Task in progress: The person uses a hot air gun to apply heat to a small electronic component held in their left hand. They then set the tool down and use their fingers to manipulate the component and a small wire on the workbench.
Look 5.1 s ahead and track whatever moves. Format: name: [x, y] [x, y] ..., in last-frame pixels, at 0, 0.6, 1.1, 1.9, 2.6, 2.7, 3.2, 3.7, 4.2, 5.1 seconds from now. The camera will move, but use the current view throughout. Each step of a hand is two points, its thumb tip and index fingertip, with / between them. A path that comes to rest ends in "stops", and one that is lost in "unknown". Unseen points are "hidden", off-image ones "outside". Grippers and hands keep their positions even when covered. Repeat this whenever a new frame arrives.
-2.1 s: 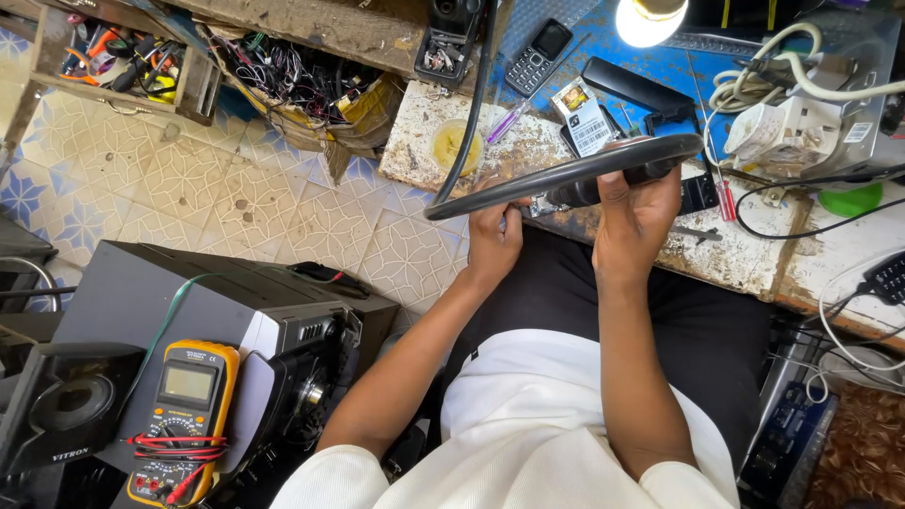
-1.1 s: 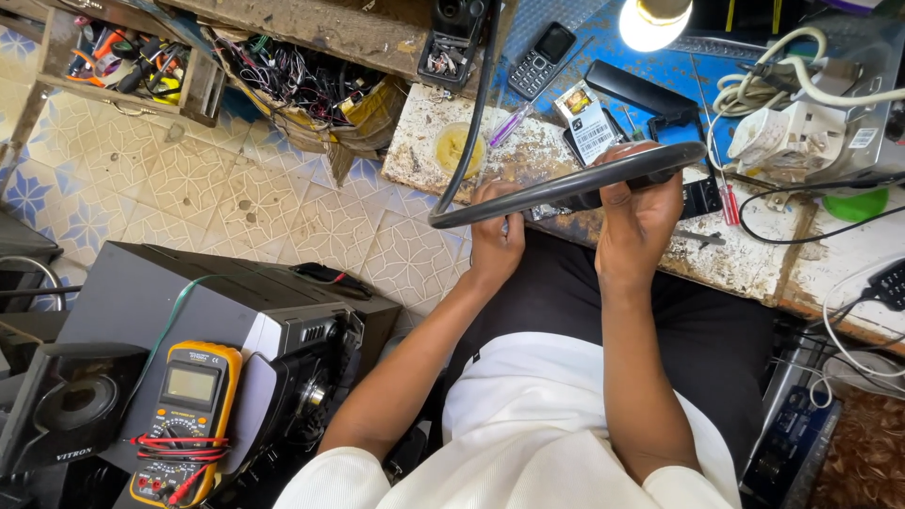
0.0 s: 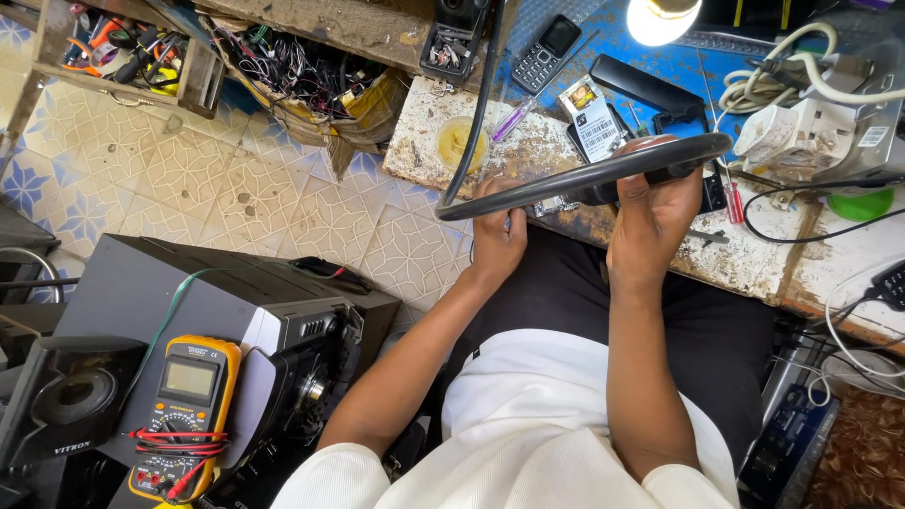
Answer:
black hot air gun with hose: [636, 180] [633, 181] [629, 181] [620, 182] [622, 182] [624, 182] [626, 179] [618, 179] [613, 180] [621, 179]
right hand: [632, 156]/[641, 152] [626, 161]/[633, 161] [626, 159]/[638, 159] [617, 163]/[625, 160] [618, 162]/[624, 158] [621, 160]/[627, 159] [623, 161]/[632, 153] [615, 159]/[624, 161] [612, 160]/[622, 151] [622, 158]/[635, 141]

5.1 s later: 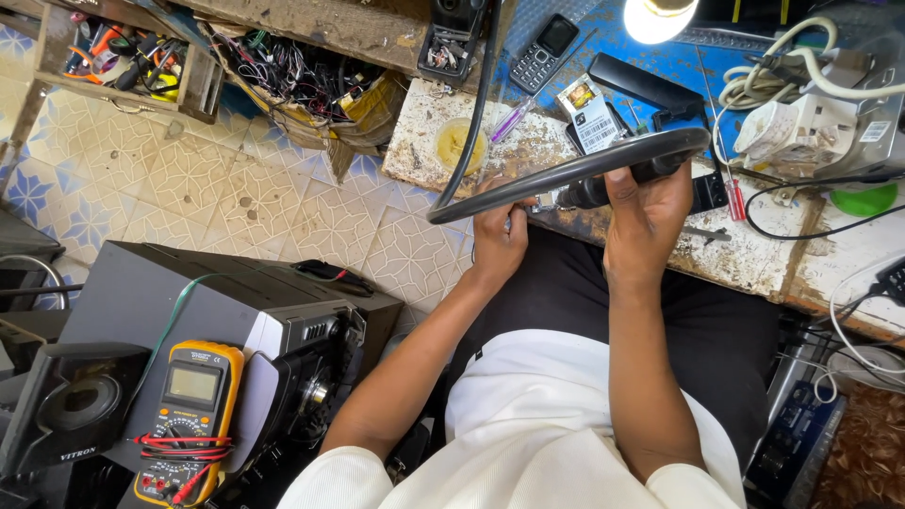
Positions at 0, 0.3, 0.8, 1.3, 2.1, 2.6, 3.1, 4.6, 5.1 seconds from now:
black hot air gun with hose: [619, 180] [633, 179] [613, 184] [611, 184] [625, 180] [632, 179] [640, 182] [705, 195] [704, 195]
left hand: [512, 198]/[537, 205] [507, 195]/[529, 201] [512, 193]/[531, 191] [512, 191]/[531, 192] [511, 190]/[530, 189] [499, 190]/[505, 178] [514, 197]/[522, 177] [542, 215]/[529, 189] [544, 214]/[530, 186]
right hand: [620, 158]/[633, 140] [622, 159]/[636, 148] [612, 164]/[619, 153] [610, 164]/[617, 154] [622, 158]/[635, 151] [624, 161]/[632, 147] [636, 162]/[647, 155] [705, 167]/[729, 158] [707, 167]/[731, 156]

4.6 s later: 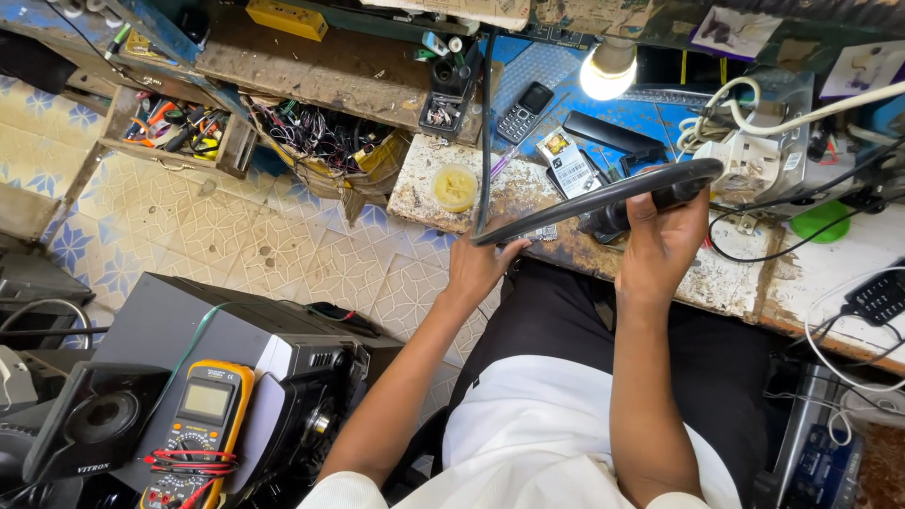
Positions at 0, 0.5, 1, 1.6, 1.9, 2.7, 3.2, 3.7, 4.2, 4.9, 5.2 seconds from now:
black hot air gun with hose: [641, 206] [641, 207] [643, 206] [648, 206] [653, 201] [603, 196] [563, 157] [544, 161] [542, 176] stops
small phone display screen: [540, 233] [540, 233] [540, 233] [525, 215] [517, 205] stops
left hand: [526, 243]/[513, 219] [526, 241]/[513, 216] [525, 243]/[516, 218] [521, 232]/[513, 227] [511, 219]/[500, 228] [503, 218]/[503, 238] [497, 219]/[492, 248] [493, 222]/[498, 239] [497, 228]/[498, 239] [496, 224]/[495, 244] [493, 221]/[493, 243]
right hand: [637, 184]/[656, 177] [639, 184]/[658, 175] [642, 183]/[660, 176] [648, 185]/[667, 178] [655, 180]/[666, 175] [598, 178]/[612, 182] [536, 143]/[556, 137] [531, 143]/[545, 136] [530, 153]/[545, 152] [533, 155]/[546, 152] [538, 153]/[546, 154]

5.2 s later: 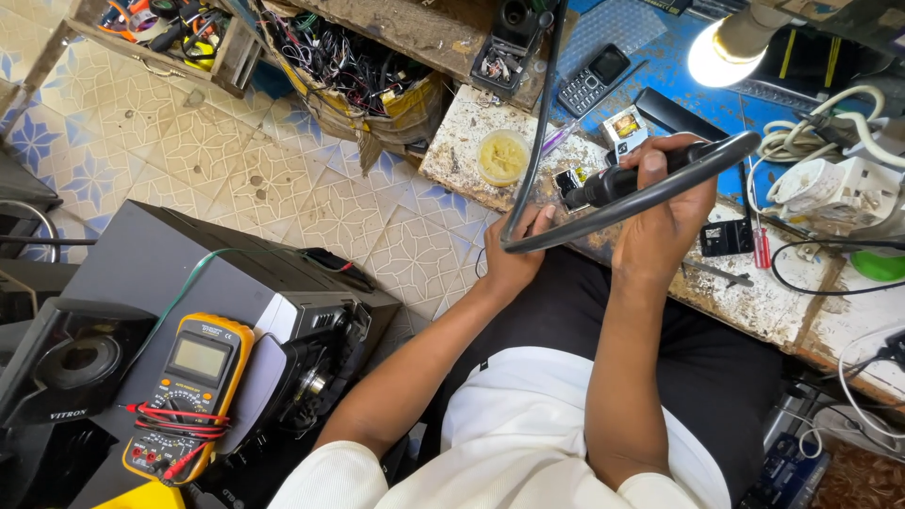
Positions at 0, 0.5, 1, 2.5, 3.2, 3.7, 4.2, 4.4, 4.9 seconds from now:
left hand: [553, 208]/[546, 231] [553, 210]/[543, 235] [551, 210]/[539, 237] [551, 209]/[540, 237] [551, 211]/[540, 233] [544, 211]/[531, 242] stops
right hand: [651, 145]/[659, 147] [663, 146]/[666, 148] [653, 147]/[666, 147] [666, 148]/[678, 152] [676, 149]/[686, 153] [671, 158]/[682, 152] [666, 155]/[673, 154] stops

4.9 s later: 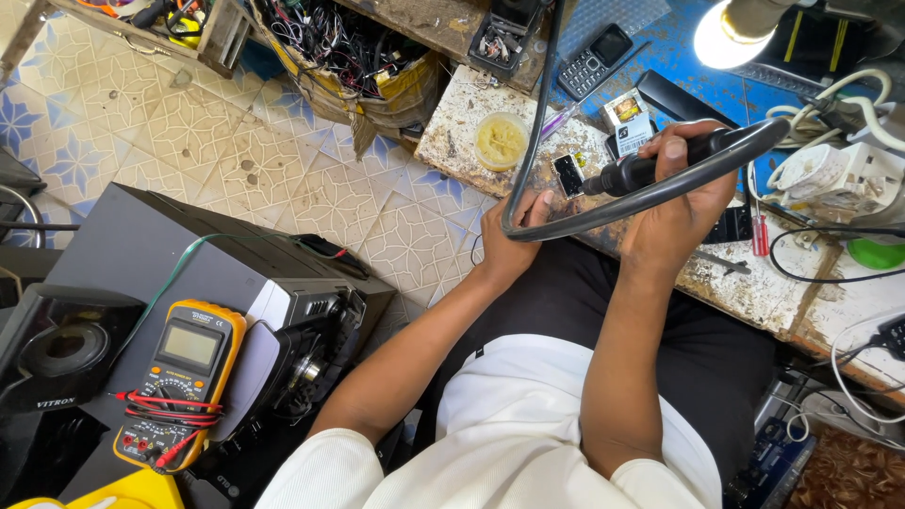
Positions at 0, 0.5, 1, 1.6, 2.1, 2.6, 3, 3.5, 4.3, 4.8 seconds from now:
black hot air gun with hose: [667, 164] [662, 163] [659, 161] [649, 158] [642, 155] [644, 155] [659, 158] [666, 162] [651, 166] [643, 160]
right hand: [673, 134]/[676, 136] [666, 135]/[670, 133] [664, 141]/[670, 138] [660, 136]/[669, 137] [649, 131]/[664, 135] [647, 134]/[663, 138] [669, 134]/[679, 138] [671, 133]/[676, 134] [652, 133]/[662, 134] [652, 136]/[664, 140]

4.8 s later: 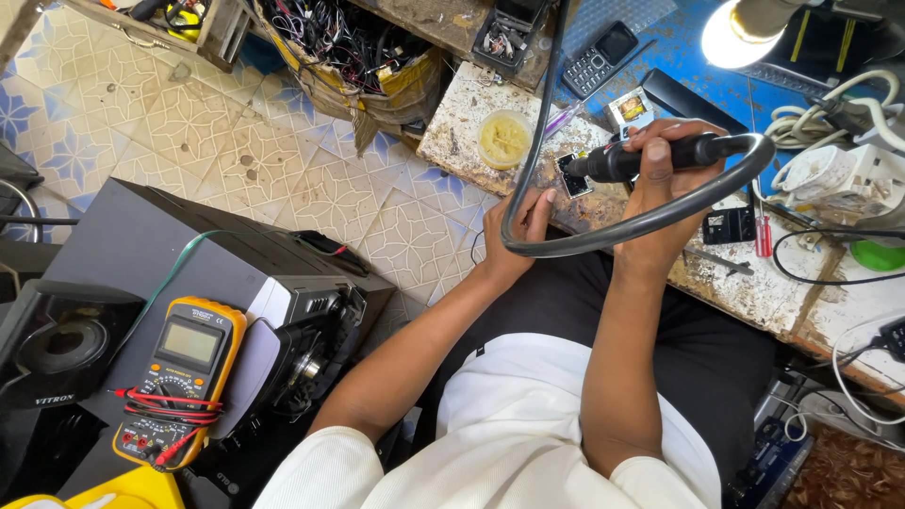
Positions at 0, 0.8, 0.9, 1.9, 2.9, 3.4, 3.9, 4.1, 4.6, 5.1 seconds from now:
black hot air gun with hose: [651, 158] [648, 157] [655, 158] [667, 166] [657, 165] [658, 161] [657, 159] [656, 159] [681, 162] [690, 175]
right hand: [660, 134]/[672, 138] [651, 134]/[670, 143] [658, 132]/[675, 139] [673, 135]/[679, 139] [660, 136]/[665, 139] [666, 137]/[674, 135] [657, 141]/[675, 138] [657, 141]/[677, 141] [698, 149]/[710, 151] [694, 146]/[712, 143]

